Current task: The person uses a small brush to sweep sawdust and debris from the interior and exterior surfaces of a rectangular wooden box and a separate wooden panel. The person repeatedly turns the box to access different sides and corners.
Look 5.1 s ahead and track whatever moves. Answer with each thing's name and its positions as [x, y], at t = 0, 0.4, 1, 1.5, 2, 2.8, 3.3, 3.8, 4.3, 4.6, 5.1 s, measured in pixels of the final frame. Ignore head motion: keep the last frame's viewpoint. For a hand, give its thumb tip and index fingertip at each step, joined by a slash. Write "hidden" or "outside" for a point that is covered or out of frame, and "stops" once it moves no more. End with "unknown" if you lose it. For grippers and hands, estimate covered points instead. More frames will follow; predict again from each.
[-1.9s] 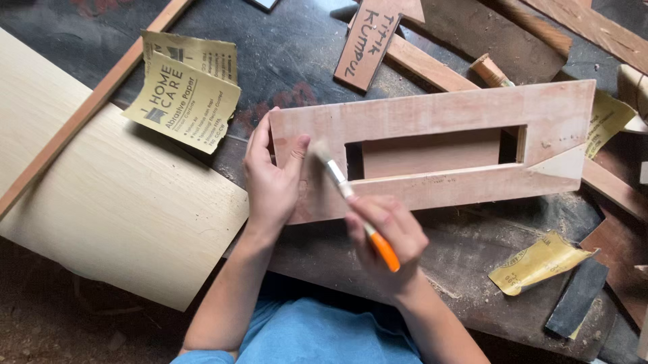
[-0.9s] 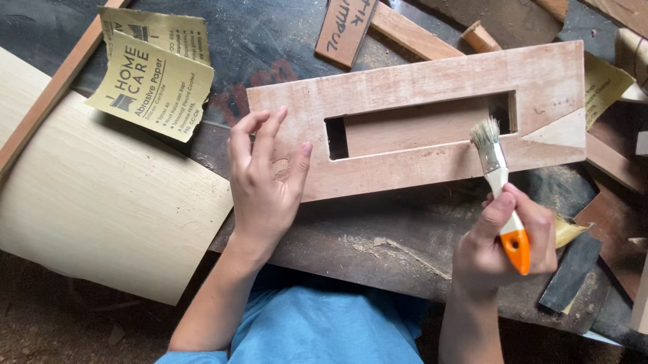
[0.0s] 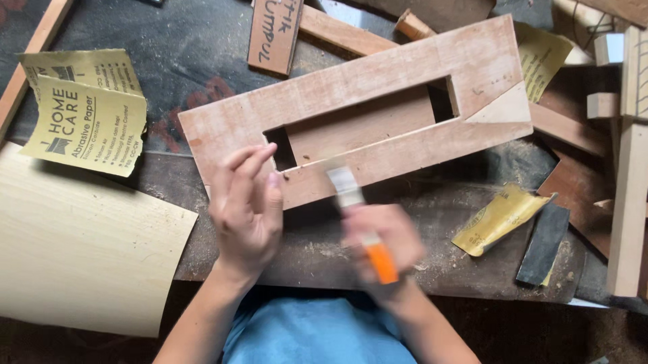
small paintbrush with orange-tipped handle: [359, 220] [368, 188] [468, 200] [522, 245] [465, 244] [534, 236] [557, 234] [540, 239] [512, 241] [468, 244] [503, 250]
rectangular wooden box with slotted top: [359, 119] [359, 119] [359, 119] [356, 148] [347, 168] [349, 175] [343, 173] [356, 158] [363, 157] stops
left hand: [275, 172]/[271, 147] [275, 185]/[275, 160] [388, 194]/[383, 161] [409, 213]/[419, 166] [431, 239]/[443, 156] [429, 247]/[440, 177] [410, 242]/[411, 180] [434, 218]/[426, 176] [435, 225]/[429, 174] [434, 226]/[440, 174] [448, 228]/[457, 180]
right hand: [358, 229]/[356, 225] [363, 189]/[363, 185] [469, 196]/[473, 191] [527, 241]/[525, 240] [471, 239]/[474, 238] [540, 229]/[529, 231] [567, 221]/[556, 223] [546, 232]/[538, 235] [517, 232]/[515, 234] [468, 246]/[466, 242] [494, 252]/[498, 248]

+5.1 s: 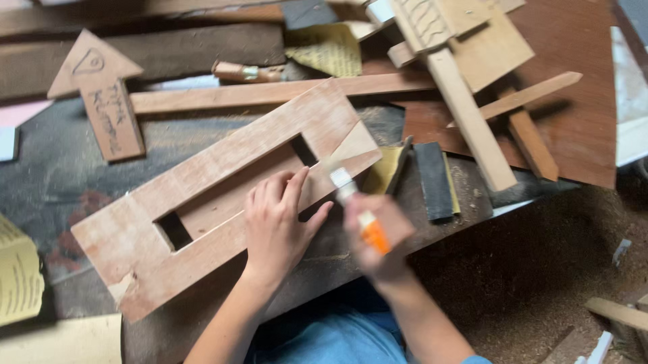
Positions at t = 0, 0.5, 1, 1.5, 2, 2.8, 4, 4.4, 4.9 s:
small paintbrush with orange-tipped handle: [356, 205] [355, 200] [360, 185] [284, 204] [303, 184] [304, 191] [286, 206] [362, 163] [291, 249]
rectangular wooden box with slotted top: [233, 194] [224, 204] [249, 186] [236, 195] [240, 190] [255, 185] stops
left hand: [325, 210]/[301, 170] [318, 202]/[298, 167] [294, 210]/[266, 183] [158, 291]/[146, 282] [143, 284]/[128, 275] [176, 260]/[162, 249] [205, 242]/[197, 233] stops
right hand: [350, 211]/[352, 206] [348, 207]/[354, 201] [355, 177]/[358, 177] [275, 203]/[284, 196] [306, 184]/[309, 170] [295, 188]/[306, 182] [281, 206]/[290, 208] [363, 148]/[364, 157] [288, 257]/[297, 250]

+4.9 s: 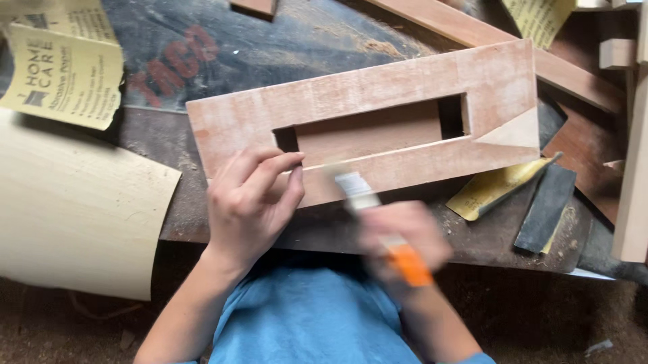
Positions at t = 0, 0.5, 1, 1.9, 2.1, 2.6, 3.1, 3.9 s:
small paintbrush with orange-tipped handle: [377, 222] [307, 244] [408, 217] [291, 206] [382, 190] [495, 213] [471, 227] [487, 253]
rectangular wooden box with slotted top: [369, 128] [376, 120] [354, 120] [359, 127] [352, 127] [355, 126] [370, 131] [355, 144]
left hand: [298, 169]/[296, 158] [269, 176]/[266, 162] [205, 182]/[197, 170] [173, 183]/[162, 168] [202, 186]/[192, 172] [298, 185]/[296, 172] [407, 182]/[410, 163] [402, 229]/[417, 173]
right hand: [374, 232]/[380, 225] [291, 252]/[300, 246] [392, 214]/[395, 212] [290, 225]/[282, 213] [385, 177]/[383, 186] [504, 211]/[496, 213] [478, 219]/[474, 226] [499, 255]/[492, 257]

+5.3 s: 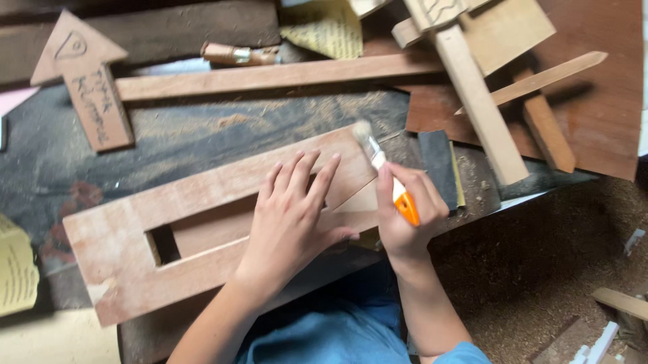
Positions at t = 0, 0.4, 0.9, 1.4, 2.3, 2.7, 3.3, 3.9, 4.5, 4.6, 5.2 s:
small paintbrush with orange-tipped handle: [387, 174] [380, 198] [322, 202] [292, 213] [188, 211] [151, 216] [150, 252] [169, 340] [262, 316] [296, 275] [397, 240]
rectangular wooden box with slotted top: [228, 222] [226, 225] [237, 214] [234, 227] [236, 220] [229, 220] [211, 228] [220, 225] [240, 225] [239, 220] [234, 222]
left hand: [355, 237]/[333, 154] [364, 238]/[346, 156] [323, 235]/[305, 167] [276, 261]/[230, 197] [173, 295]/[108, 258] [160, 308]/[89, 273] [97, 320]/[85, 300] [114, 304]/[105, 281] [200, 269]/[203, 248] [221, 264]/[225, 242] [296, 231]/[296, 213]
right hand: [372, 175]/[377, 174] [370, 201]/[375, 195] [321, 213]/[324, 200] [290, 214]/[293, 205] [178, 219]/[188, 216] [145, 230]/[148, 224] [150, 264]/[144, 260] [175, 327]/[164, 322] [257, 313]/[258, 307] [290, 285]/[291, 279] [393, 239]/[395, 238]

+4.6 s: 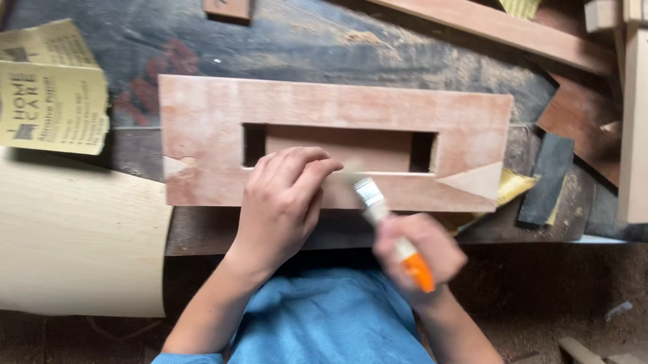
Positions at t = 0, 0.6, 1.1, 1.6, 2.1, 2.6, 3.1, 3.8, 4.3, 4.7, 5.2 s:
small paintbrush with orange-tipped handle: [390, 227] [504, 233] [480, 242] [520, 221] [550, 222] [551, 200] [567, 131] [560, 218] [596, 206] [478, 199] outside
rectangular wooden box with slotted top: [336, 145] [348, 145] [366, 145] [361, 143] [352, 146] [346, 133] [320, 66] [381, 82] [376, 93] [407, 97] [397, 95]
left hand: [315, 185]/[333, 164] [405, 182]/[416, 163] [449, 188]/[453, 163] [450, 190]/[454, 166] [425, 217]/[446, 168] [445, 201]/[453, 149] [488, 91]/[474, 18] [291, 89]/[263, 41] [278, 102]/[138, 31] [328, 143]/[192, 79] [337, 155]/[176, 130]
right hand: [379, 234]/[383, 230] [503, 230]/[501, 230] [485, 238]/[484, 237] [522, 218]/[528, 217] [554, 221]/[556, 223] [549, 211]/[560, 202] [523, 155]/[562, 127] [576, 225]/[586, 205] [614, 213]/[601, 200] [467, 206]/[458, 188] outside

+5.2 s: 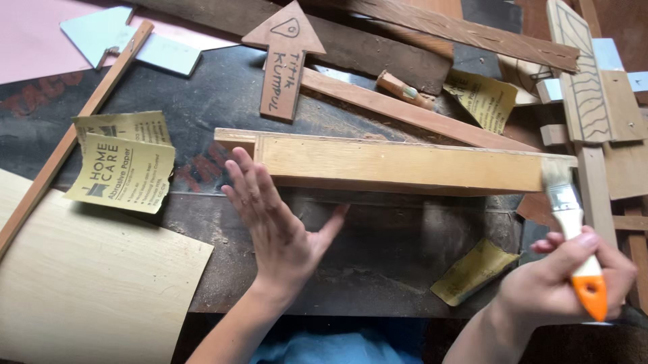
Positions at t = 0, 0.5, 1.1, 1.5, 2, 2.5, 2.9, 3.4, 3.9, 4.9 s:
small paintbrush with orange-tipped handle: [574, 238] [484, 222] [392, 222] [363, 200] [364, 186] [269, 216] [270, 215] [288, 210] [313, 209] [432, 237]
rectangular wooden box with slotted top: [397, 164] [395, 169] [409, 166] [390, 164] [387, 159] [395, 164] [395, 164] [392, 161] [400, 156] [353, 191]
left hand: [351, 209]/[258, 171] [340, 217]/[248, 180] [345, 220]/[257, 179] [329, 220]/[259, 171] [314, 215]/[242, 166] [254, 216]/[212, 177] [241, 228]/[220, 182] [249, 207]/[242, 170] [277, 169]/[264, 156] [255, 175]/[247, 162]
right hand: [594, 225]/[580, 224] [494, 216]/[495, 219] [388, 220]/[396, 215] [356, 194]/[370, 191] [355, 185]/[368, 179] [271, 212]/[272, 206] [264, 205]/[263, 201] [282, 206]/[282, 203] [304, 210]/[305, 204] [450, 236]/[439, 231]

